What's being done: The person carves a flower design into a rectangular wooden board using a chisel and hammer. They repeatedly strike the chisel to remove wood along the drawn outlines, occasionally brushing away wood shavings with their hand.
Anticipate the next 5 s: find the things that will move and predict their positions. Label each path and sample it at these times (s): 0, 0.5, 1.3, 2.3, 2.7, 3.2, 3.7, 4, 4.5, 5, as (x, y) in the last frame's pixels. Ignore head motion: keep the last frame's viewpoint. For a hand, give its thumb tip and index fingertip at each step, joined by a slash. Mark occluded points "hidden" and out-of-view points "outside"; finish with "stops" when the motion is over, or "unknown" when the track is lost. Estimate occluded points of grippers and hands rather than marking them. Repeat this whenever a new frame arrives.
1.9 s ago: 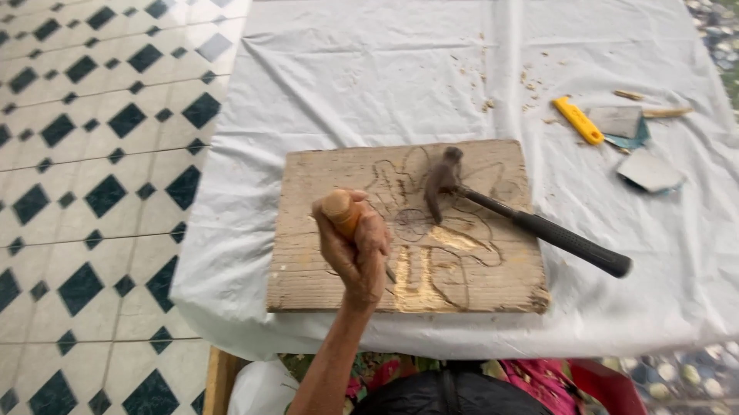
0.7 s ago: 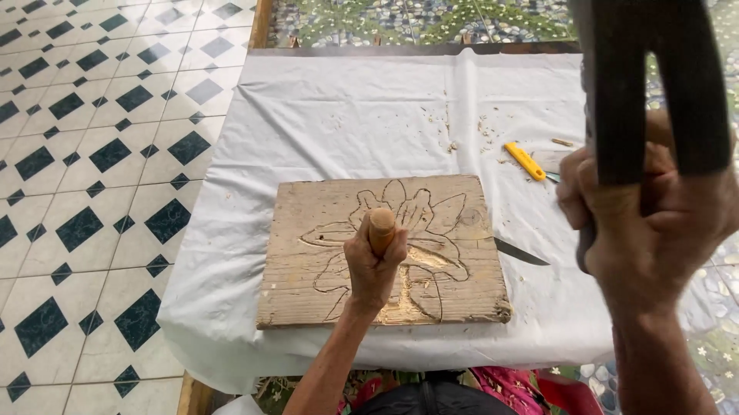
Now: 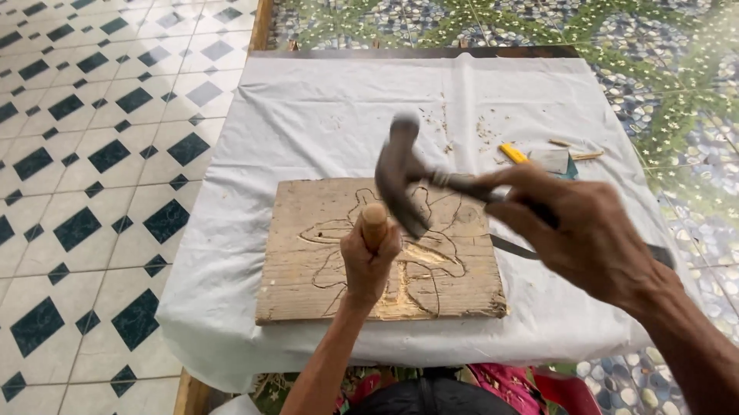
claw hammer with black grip: (491, 196) (499, 229) (557, 178) (546, 200) (551, 212) (631, 142) (574, 129) (510, 166) (490, 252) (497, 285)
wooden-handled chisel: (375, 236) (335, 233) (375, 225) (341, 233) (345, 229) (374, 220) (381, 222) (381, 227) (337, 229) (333, 228)
left hand: (400, 226)/(391, 231) (345, 217)/(346, 236) (398, 216)/(391, 221) (351, 212)/(352, 233) (355, 208)/(355, 215) (397, 212)/(391, 213) (405, 216)/(395, 218) (404, 222)/(392, 231) (342, 207)/(350, 226) (319, 206)/(334, 199)
right hand: (500, 206)/(481, 183) (498, 245)/(487, 217) (559, 199)/(561, 160) (542, 214)/(529, 179) (552, 229)/(542, 197) (614, 153)/(644, 110) (560, 154)/(555, 153) (522, 186)/(502, 155) (488, 261)/(472, 231) (487, 289)/(475, 264)

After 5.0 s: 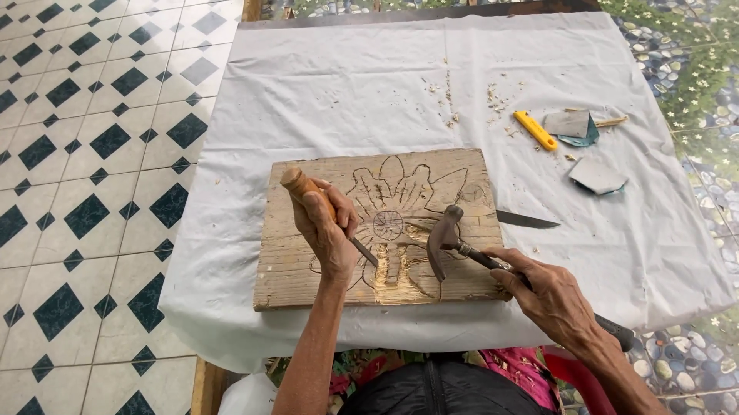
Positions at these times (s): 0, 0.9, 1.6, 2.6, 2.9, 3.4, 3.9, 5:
claw hammer with black grip: (508, 271) (508, 269) (571, 179) (500, 245) (505, 268) (504, 266) (552, 183) (510, 262)
wooden-handled chisel: (329, 218) (346, 211) (369, 208) (339, 212) (322, 211) (346, 208) (377, 203) (371, 185)
left hand: (313, 194)/(330, 186) (342, 196)/(356, 191) (387, 198)/(382, 193) (332, 189)/(351, 198) (307, 184)/(328, 201) (348, 193)/(361, 204) (395, 195)/(394, 193) (365, 146)/(374, 141)
right hand: (498, 275)/(484, 249) (497, 274)/(484, 250) (571, 198)/(575, 163) (497, 256)/(486, 225) (493, 269)/(481, 244) (491, 268)/(477, 246) (549, 203)/(552, 170) (495, 264)/(486, 244)

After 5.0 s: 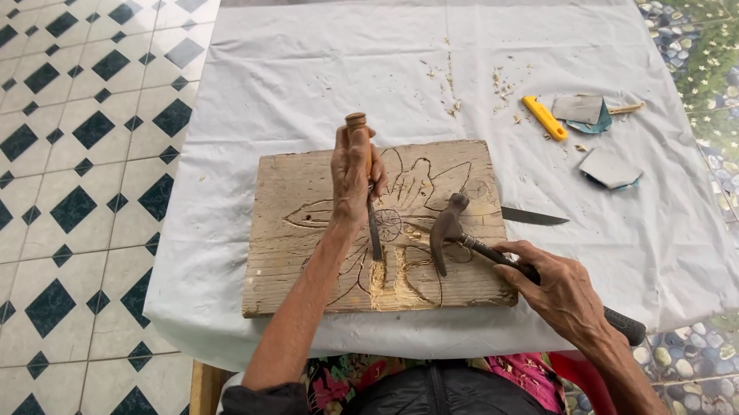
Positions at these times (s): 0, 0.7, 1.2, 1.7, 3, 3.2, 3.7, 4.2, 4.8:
claw hammer with black grip: (517, 266) (495, 204) (463, 100) (455, 110) (526, 230) (520, 235) (516, 224) (509, 186) (498, 152)
wooden-handled chisel: (367, 184) (378, 183) (376, 181) (382, 187) (383, 193) (383, 193) (383, 188) (385, 189) (377, 179)
left hand: (360, 142)/(370, 135) (389, 142)/(390, 146) (389, 141)/(390, 148) (395, 146)/(392, 144) (399, 147)/(393, 140) (398, 146)/(390, 140) (397, 143)/(391, 138) (400, 142)/(389, 132) (391, 136)/(382, 127)
right hand: (501, 269)/(492, 246) (496, 222)/(489, 192) (465, 116)/(449, 104) (456, 119)/(437, 111) (516, 246)/(514, 232) (506, 245)/(504, 228) (506, 233)/(503, 222) (505, 196)/(507, 176) (482, 156)/(487, 138)

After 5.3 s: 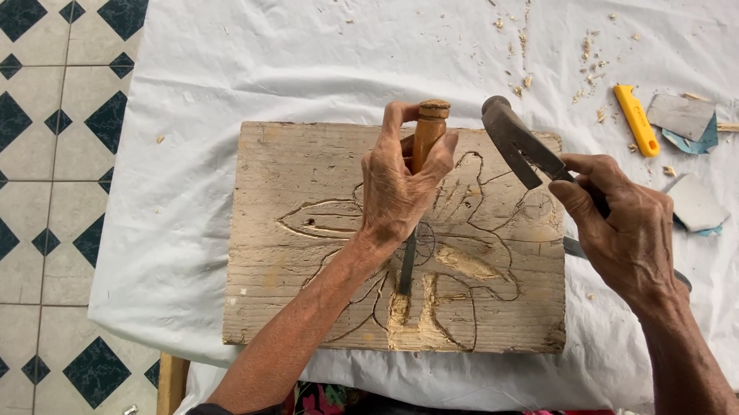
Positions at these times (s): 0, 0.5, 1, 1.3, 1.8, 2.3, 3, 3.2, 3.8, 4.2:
claw hammer with black grip: (580, 184) (585, 173) (568, 89) (563, 84) (539, 119) (559, 93) (557, 87) (550, 107) (544, 111) (559, 80)
wooden-handled chisel: (418, 196) (421, 202) (421, 205) (421, 206) (422, 209) (422, 210) (419, 212) stops
left hand: (456, 140)/(433, 119) (454, 142)/(432, 125) (456, 148)/(431, 132) (456, 149)/(431, 132) (458, 151)/(434, 122) (458, 154)/(437, 129) (451, 150)/(429, 136) (450, 150)/(426, 139) (450, 149)/(422, 141) (454, 149)/(422, 147)
right hand: (557, 187)/(564, 161) (567, 172)/(574, 154) (559, 108)/(551, 87) (553, 104)/(540, 86) (542, 131)/(526, 119) (548, 120)/(530, 109) (549, 115)/(534, 103) (546, 118)/(534, 107) (549, 126)/(535, 109) (550, 99)/(542, 81)

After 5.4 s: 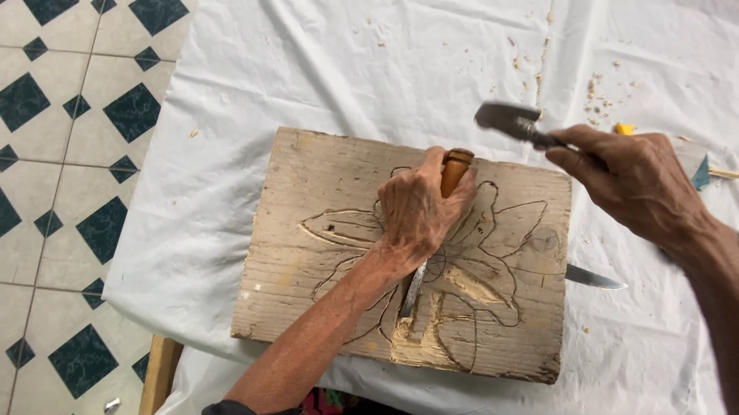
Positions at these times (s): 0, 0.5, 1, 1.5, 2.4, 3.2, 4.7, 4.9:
claw hammer with black grip: (566, 148) (597, 177) (578, 136) (553, 171) (553, 168) (564, 173) (567, 280) (567, 280)
wooden-handled chisel: (432, 233) (433, 233) (430, 231) (429, 230) (429, 233) (426, 236) (370, 168) (370, 165)
left hand: (477, 169)/(445, 167) (474, 197)/(442, 162) (475, 191)/(437, 171) (472, 190)/(437, 165) (463, 185)/(439, 174) (458, 181)/(438, 165) (365, 98)/(358, 95) (371, 100)/(362, 99)
right hand: (554, 159)/(550, 139) (568, 175)/(559, 158) (570, 153)/(565, 132) (554, 174)/(546, 157) (546, 175)/(540, 153) (564, 181)/(557, 160) (413, 337)/(398, 317) (397, 336)/(398, 329)

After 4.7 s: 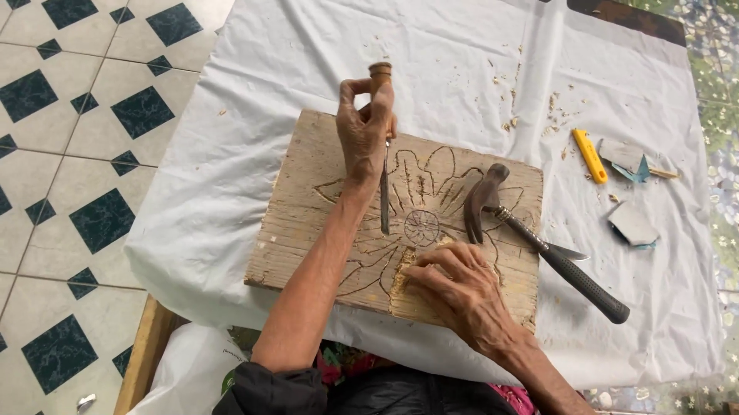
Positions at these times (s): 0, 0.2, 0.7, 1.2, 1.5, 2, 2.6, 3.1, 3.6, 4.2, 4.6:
left hand: (385, 87)/(376, 88) (388, 89)/(380, 91) (392, 89)/(382, 92) (394, 89)/(383, 91) (394, 89)/(382, 92) (395, 90)/(382, 93) (397, 91)/(383, 93) (395, 92)/(380, 93) (397, 90)/(382, 91) (396, 90)/(381, 91) (401, 90)/(393, 89)
right hand: (419, 284)/(406, 267) (405, 281)/(406, 276) (432, 251)/(436, 247) (403, 283)/(407, 270) (403, 282)/(407, 276) (419, 281)/(414, 271) (409, 288)/(408, 285) (429, 281)/(404, 273) (441, 272)/(414, 282) (433, 278)/(397, 273) (514, 247)/(502, 235)

